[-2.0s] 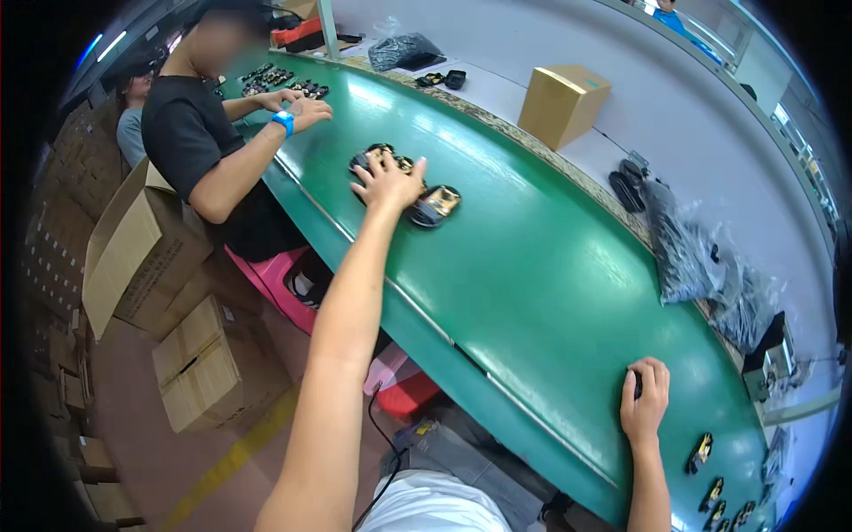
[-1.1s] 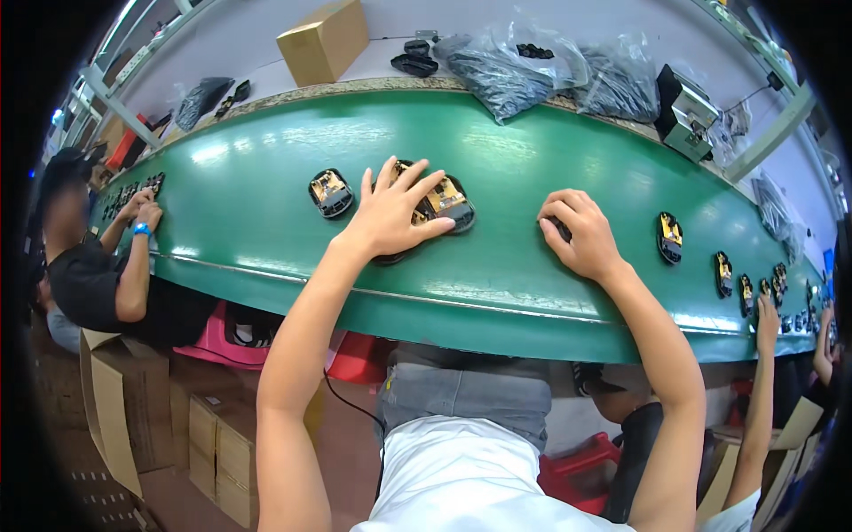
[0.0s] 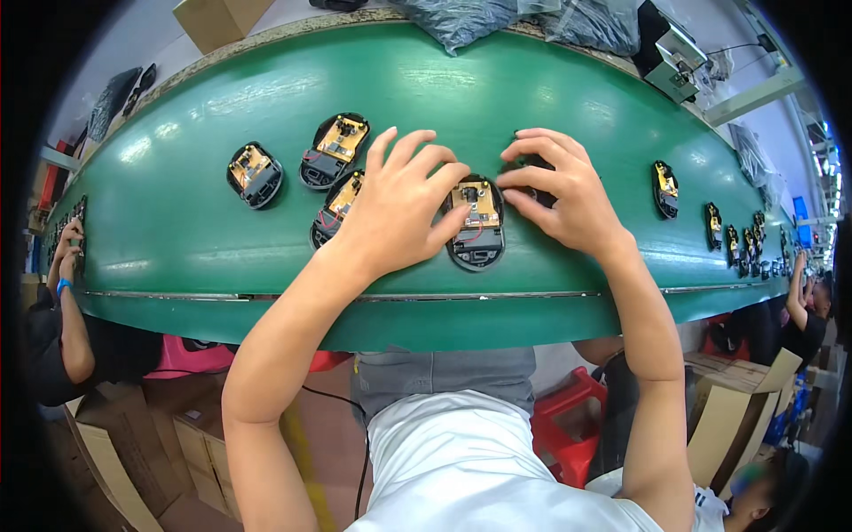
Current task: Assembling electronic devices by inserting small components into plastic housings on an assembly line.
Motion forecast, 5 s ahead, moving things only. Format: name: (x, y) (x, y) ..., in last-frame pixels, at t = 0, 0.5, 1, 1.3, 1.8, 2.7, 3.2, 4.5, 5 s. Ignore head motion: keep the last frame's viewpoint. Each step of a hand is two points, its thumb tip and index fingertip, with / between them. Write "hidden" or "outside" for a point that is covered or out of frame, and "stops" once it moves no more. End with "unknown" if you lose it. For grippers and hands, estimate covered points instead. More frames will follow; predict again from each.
black mouse base with circuit board: (475, 223) (475, 226) (481, 219) (488, 227) (492, 236) (491, 227) (493, 224) (507, 228) (507, 228)
black mouse base with circuit board: (339, 213) (339, 213) (339, 213) (339, 213) (339, 213) (339, 213) (339, 213) (440, 220) (441, 223)
black scroll wheel: hidden hidden (513, 163) (512, 176) (491, 197) (486, 189) (489, 180) hidden hidden
left hand: (459, 207)/(462, 172) (457, 208)/(455, 180) (440, 157)/(440, 137) (479, 212)/(478, 183) (473, 202)/(481, 169) (470, 197)/(477, 155) (477, 195)/(493, 154) (432, 194)/(423, 177) (433, 195)/(414, 184)
right hand: (511, 199)/(508, 178) (515, 199)/(514, 178) (508, 177)/(510, 158) (506, 190)/(519, 161) (495, 209)/(493, 184) (495, 200)/(493, 180) (497, 181)/(494, 163) (448, 190)/(444, 164) (450, 188)/(447, 174)

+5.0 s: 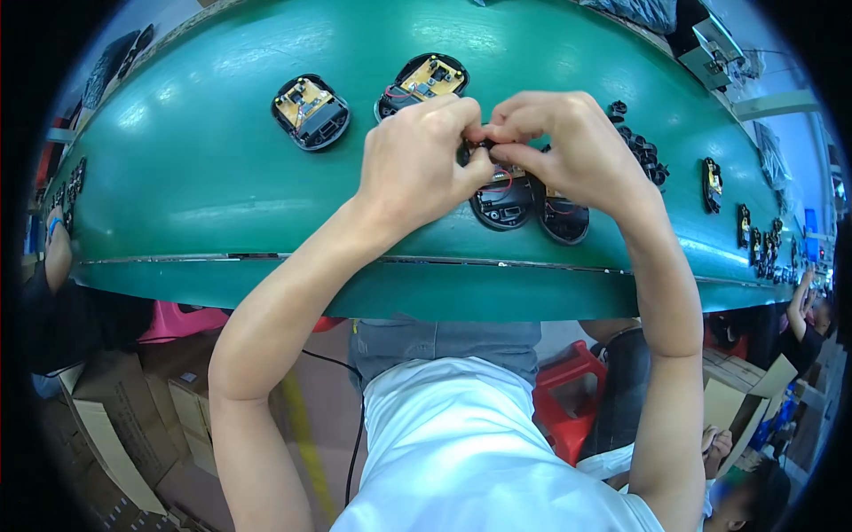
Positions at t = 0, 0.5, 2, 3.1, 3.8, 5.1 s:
black mouse base with circuit board: (502, 189) (509, 179) (522, 204) stops
black mouse base with circuit board: (423, 88) (423, 88) (423, 88) (423, 88) (423, 88) (501, 172)
black mouse base with circuit board: (310, 112) (310, 112) (310, 112) (310, 112) (347, 120) (397, 116)
black scroll wheel: (485, 144) (487, 143) hidden hidden (535, 153) (535, 153)
left hand: (481, 155)/(461, 140) (483, 155)/(476, 143) (162, 70)/(143, 64) (215, 126)/(216, 122) (353, 85)/(350, 69) (523, 143)/(520, 118)
right hand: (504, 149)/(501, 133) (515, 123)/(507, 103) (643, 115)/(632, 107) (601, 105)/(595, 96) (571, 127)/(567, 110) (525, 124)/(539, 114)

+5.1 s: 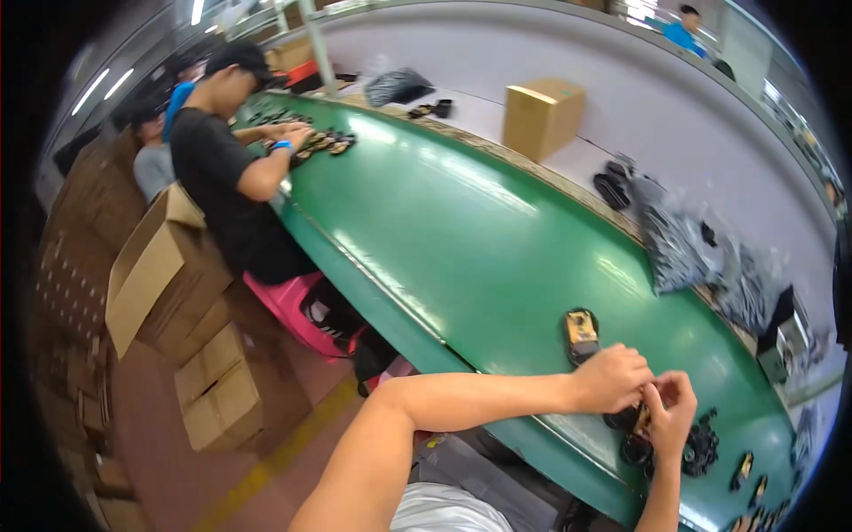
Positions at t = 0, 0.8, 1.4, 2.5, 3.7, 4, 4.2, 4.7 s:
black mouse base with circuit board: (622, 411) (615, 413) (618, 417) (628, 417) (646, 431) stops
black mouse base with circuit board: (580, 335) (580, 335) (580, 335) (580, 335) (580, 335) (590, 358) (594, 357) (604, 374)
black scroll wheel: hidden (652, 384) hidden (635, 394) (663, 415) stops
black scroll wheel: hidden hidden hidden hidden hidden hidden (710, 393) (620, 357)
left hand: (639, 398)/(646, 382) (643, 399)/(634, 384) (633, 399)/(637, 385) (627, 395)/(632, 386) (589, 325)/(599, 314) (595, 350)/(603, 337) (594, 345)/(602, 329) (599, 363)/(603, 348)
right hand: (646, 387)/(657, 384) (653, 388)/(654, 379) (656, 394)/(660, 383) (637, 403)/(648, 393) (722, 419)/(728, 423) (713, 419)/(718, 416) (708, 398)/(709, 390) (621, 369)/(623, 356)

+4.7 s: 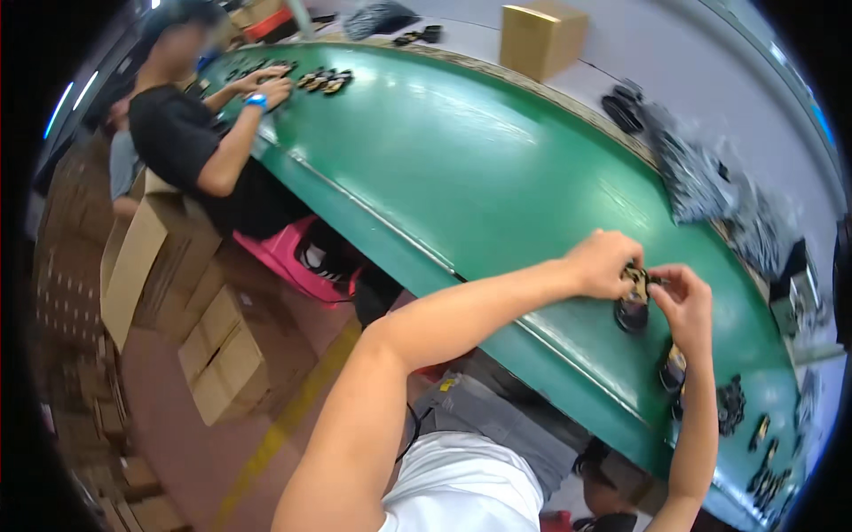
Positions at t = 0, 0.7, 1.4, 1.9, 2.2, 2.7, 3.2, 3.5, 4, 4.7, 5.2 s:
black mouse base with circuit board: (632, 298) (633, 306) (636, 318) (638, 322) (624, 258) (608, 253) (634, 277) (655, 316) (661, 341) (661, 341) (666, 346)
pile of black scroll wheels: (728, 404) (728, 404) (728, 404) (728, 404) (729, 404) (731, 404) (725, 333) (693, 286) (665, 257) (666, 252) (676, 275)
black scroll wheel: (651, 279) (645, 282) (647, 289) (634, 270) (626, 258) (612, 237) (628, 255) (652, 298) hidden hidden hidden
left hand: (629, 285)/(632, 268) (631, 285)/(632, 277) (637, 298)/(637, 288) (643, 302)/(645, 293) (623, 242)/(616, 235) (606, 247)/(613, 226) (603, 291)/(625, 267) (623, 343)/(648, 315) (607, 282)/(617, 257) (652, 269)/(671, 208) (679, 302)/(702, 262)
right hand: (653, 292)/(654, 279) (647, 291)/(653, 278) (650, 300)/(656, 289) (654, 301)/(655, 293) (725, 336)/(727, 319) (712, 413)/(748, 392) (704, 340)/(725, 303) (674, 300)/(683, 260) (655, 267)/(655, 245) (656, 268)/(659, 228) (656, 363)/(665, 348)

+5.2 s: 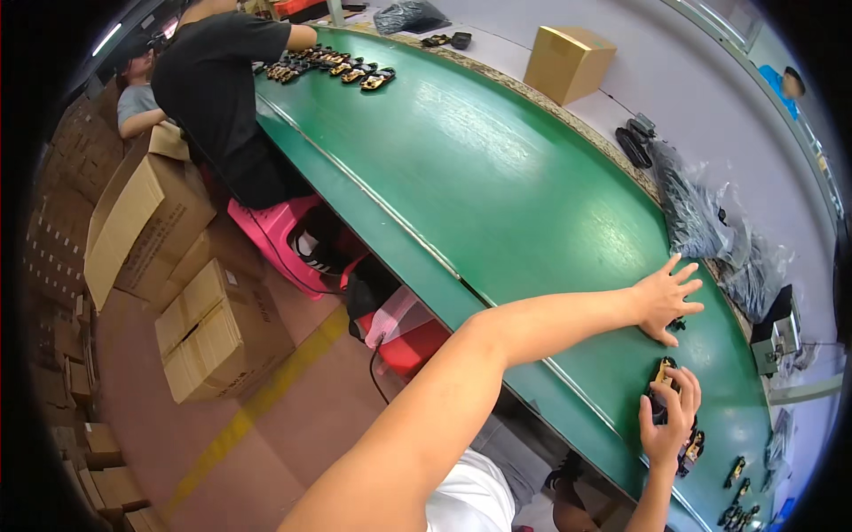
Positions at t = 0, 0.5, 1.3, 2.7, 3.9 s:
black mouse base with circuit board: (673, 407) (673, 407) (673, 407) (673, 407) (699, 434)
black mouse base with circuit board: (662, 387) (682, 405) (678, 406) (679, 410) (679, 421)
pile of black scroll wheels: (674, 319) (663, 304) stops
left hand: (672, 345)/(700, 309) (673, 338)/(672, 331) (659, 398)/(676, 400) (658, 395)/(681, 403) (664, 405)/(679, 412)
right hand: (648, 402)/(658, 388) (667, 424)/(678, 405) (673, 413)/(679, 410) (683, 406)/(687, 402) (692, 429)/(694, 433)

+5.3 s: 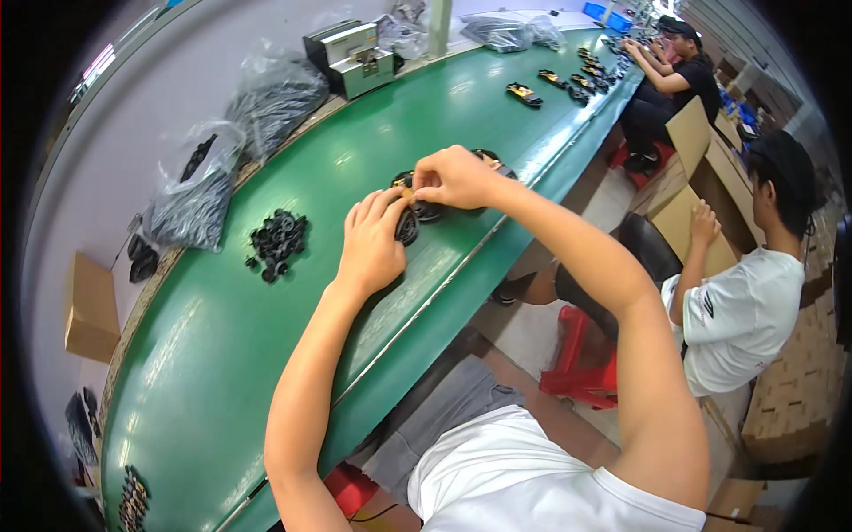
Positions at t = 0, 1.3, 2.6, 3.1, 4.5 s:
black mouse base with circuit board: (494, 166) (494, 166) (494, 166) (494, 166) (508, 149)
black mouse base with circuit board: (458, 215) (458, 215) (475, 172) (476, 172) (481, 163)
black mouse base with circuit board: (419, 197) (422, 188) (426, 174) (434, 169) (434, 169)
black mouse base with circuit board: (399, 222) (371, 211) (401, 195) stops
left hand: (389, 241)/(408, 196) (417, 237)/(429, 203) (451, 225)/(461, 180) (484, 223)/(473, 180) (489, 215)/(486, 175)
right hand: (418, 197)/(421, 188) (441, 207)/(439, 199) (481, 172)/(481, 165) (490, 183)/(478, 172) (495, 179)/(494, 171)

